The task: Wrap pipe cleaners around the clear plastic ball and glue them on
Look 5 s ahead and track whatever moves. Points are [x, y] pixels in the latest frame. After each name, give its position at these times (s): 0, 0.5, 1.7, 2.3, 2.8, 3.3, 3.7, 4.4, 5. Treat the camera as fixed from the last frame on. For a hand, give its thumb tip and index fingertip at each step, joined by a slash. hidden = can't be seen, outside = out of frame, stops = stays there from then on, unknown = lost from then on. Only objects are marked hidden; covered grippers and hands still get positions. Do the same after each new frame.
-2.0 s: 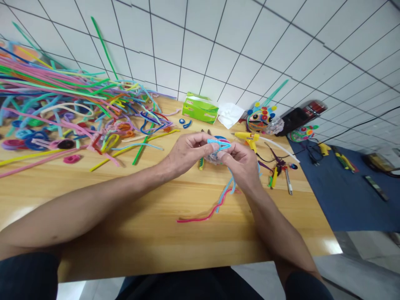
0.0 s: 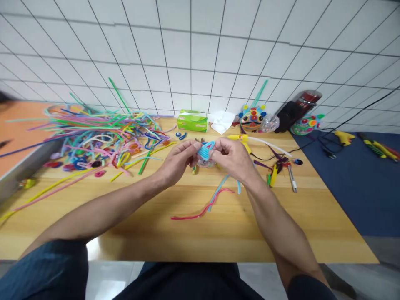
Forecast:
light blue woven pipe cleaner: [206, 151] [212, 150] [212, 145] [208, 149] [209, 152] [210, 150] [210, 151] [206, 144] [206, 144]
left hand: [206, 146]/[199, 155] [216, 149]/[205, 154] [215, 144]/[207, 153] [211, 145]/[202, 153] [211, 147]/[205, 154] [213, 151]/[210, 154] [214, 155]/[210, 156] [210, 144]/[205, 147] [208, 144]/[206, 144]
right hand: [209, 155]/[216, 158] [212, 154]/[218, 159] [213, 148]/[220, 155] [211, 154]/[215, 158] [213, 148]/[210, 144] [211, 150]/[216, 150] [209, 146]/[213, 144] [213, 148]/[209, 147] [212, 150]/[205, 147]

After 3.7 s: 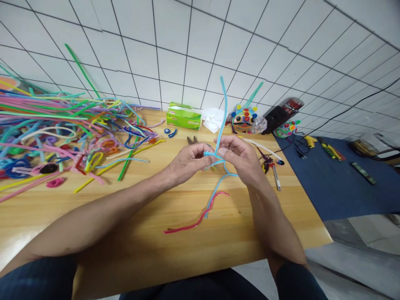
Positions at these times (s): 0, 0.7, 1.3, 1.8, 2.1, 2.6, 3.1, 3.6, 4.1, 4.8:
light blue woven pipe cleaner: [214, 155] [210, 148] [211, 148] [212, 148] [211, 146] [212, 149] [214, 151] [212, 153] [212, 155] [214, 155]
left hand: [220, 160]/[212, 160] [218, 149]/[208, 150] [218, 149]/[209, 147] [216, 144]/[207, 146] [219, 149]/[210, 148] [220, 154]/[212, 152] [219, 149]/[209, 153] [219, 151]/[208, 154] [217, 148]/[211, 155] [215, 158]/[209, 164]
right hand: [214, 151]/[217, 147] [217, 152]/[213, 151] [215, 154]/[210, 152] [216, 148]/[217, 153] [209, 153]/[219, 159] [217, 154]/[220, 161] [215, 155]/[220, 160] [217, 151]/[218, 154] [213, 154]/[213, 155] [217, 150]/[224, 156]

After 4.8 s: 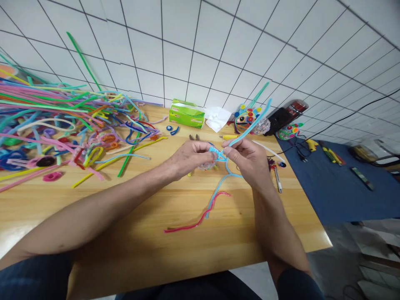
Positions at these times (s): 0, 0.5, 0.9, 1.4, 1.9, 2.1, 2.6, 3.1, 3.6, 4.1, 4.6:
light blue woven pipe cleaner: [219, 154] [216, 152] [210, 142] [213, 141] [211, 143] [213, 142] [216, 148] [215, 150] [216, 147] [216, 150] [215, 153]
left hand: [220, 157]/[213, 163] [219, 156]/[212, 161] [219, 145]/[211, 149] [221, 141]/[217, 149] [216, 138]/[209, 144] [218, 138]/[210, 147] [221, 138]/[213, 152] [221, 150]/[214, 152] [222, 149]/[215, 149] [223, 152]/[214, 152] [219, 151]/[212, 153]
right hand: [222, 149]/[229, 156] [223, 148]/[221, 151] [216, 150]/[213, 147] [220, 151]/[214, 146] [224, 151]/[215, 147] [219, 148]/[218, 152] [214, 153]/[219, 158] [214, 155]/[218, 158] [215, 152]/[221, 154] [216, 154]/[219, 156] [214, 156]/[220, 158]

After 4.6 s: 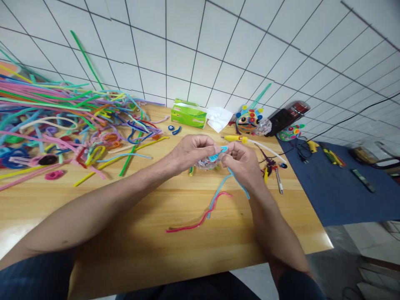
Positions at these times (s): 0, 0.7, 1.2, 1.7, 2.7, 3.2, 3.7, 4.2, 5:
light blue woven pipe cleaner: [218, 153] [217, 152] [216, 149] [216, 149] [214, 140] [215, 139] [212, 139] [216, 144] [216, 152]
left hand: [222, 151]/[215, 153] [220, 144]/[216, 155] [224, 159]/[216, 159] [222, 156]/[216, 159] [221, 144]/[215, 149] [223, 142]/[216, 148] [221, 142]/[213, 147] [225, 145]/[214, 154] [223, 145]/[214, 152]
right hand: [217, 156]/[223, 158] [222, 152]/[222, 154] [219, 152]/[226, 152] [220, 153]/[226, 152] [220, 154]/[218, 149] [220, 152]/[216, 149] [225, 151]/[220, 149] [218, 149]/[221, 155] [218, 153]/[221, 155]

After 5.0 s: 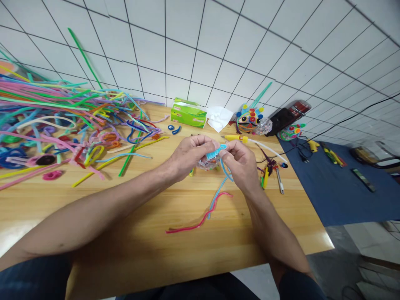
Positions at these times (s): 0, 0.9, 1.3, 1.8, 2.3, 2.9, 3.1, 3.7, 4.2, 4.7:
light blue woven pipe cleaner: [216, 152] [216, 151] [214, 150] [215, 152] [213, 141] [213, 146] [212, 147] [212, 150] [212, 154] [214, 149]
left hand: [224, 145]/[215, 152] [217, 153]/[217, 157] [222, 157]/[214, 159] [218, 157]/[215, 160] [219, 146]/[212, 149] [222, 142]/[213, 148] [222, 142]/[212, 149] [221, 142]/[211, 148] [221, 142]/[215, 153] [222, 155]/[217, 159]
right hand: [219, 152]/[222, 155] [220, 147]/[224, 161] [223, 149]/[225, 145] [222, 147]/[222, 150] [219, 153]/[213, 149] [220, 151]/[216, 148] [221, 150]/[216, 148] [220, 150]/[217, 148] [220, 153]/[218, 152] [221, 150]/[223, 153]

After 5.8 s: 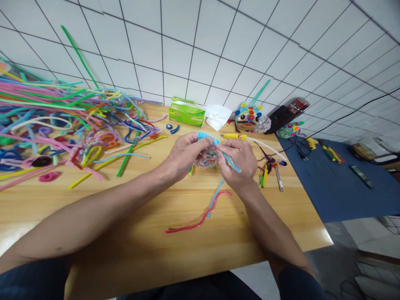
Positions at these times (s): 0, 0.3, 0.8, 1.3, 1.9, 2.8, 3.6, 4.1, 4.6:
light blue woven pipe cleaner: [209, 138] [208, 139] [205, 136] [217, 146] [207, 145] [215, 152] [214, 149] [208, 141] [207, 140]
left hand: [216, 140]/[209, 150] [218, 140]/[210, 147] [219, 138]/[201, 148] [219, 139]/[212, 149] [218, 143]/[209, 147] [215, 156]/[220, 148] [220, 155]/[217, 156] [216, 144]/[210, 151] [220, 144]/[211, 147]
right hand: [218, 152]/[213, 148] [216, 151]/[211, 150] [221, 146]/[217, 142] [219, 146]/[222, 152] [209, 148]/[214, 153] [215, 147]/[219, 152] [219, 146]/[226, 151] [220, 147]/[217, 147] [216, 152]/[209, 150]

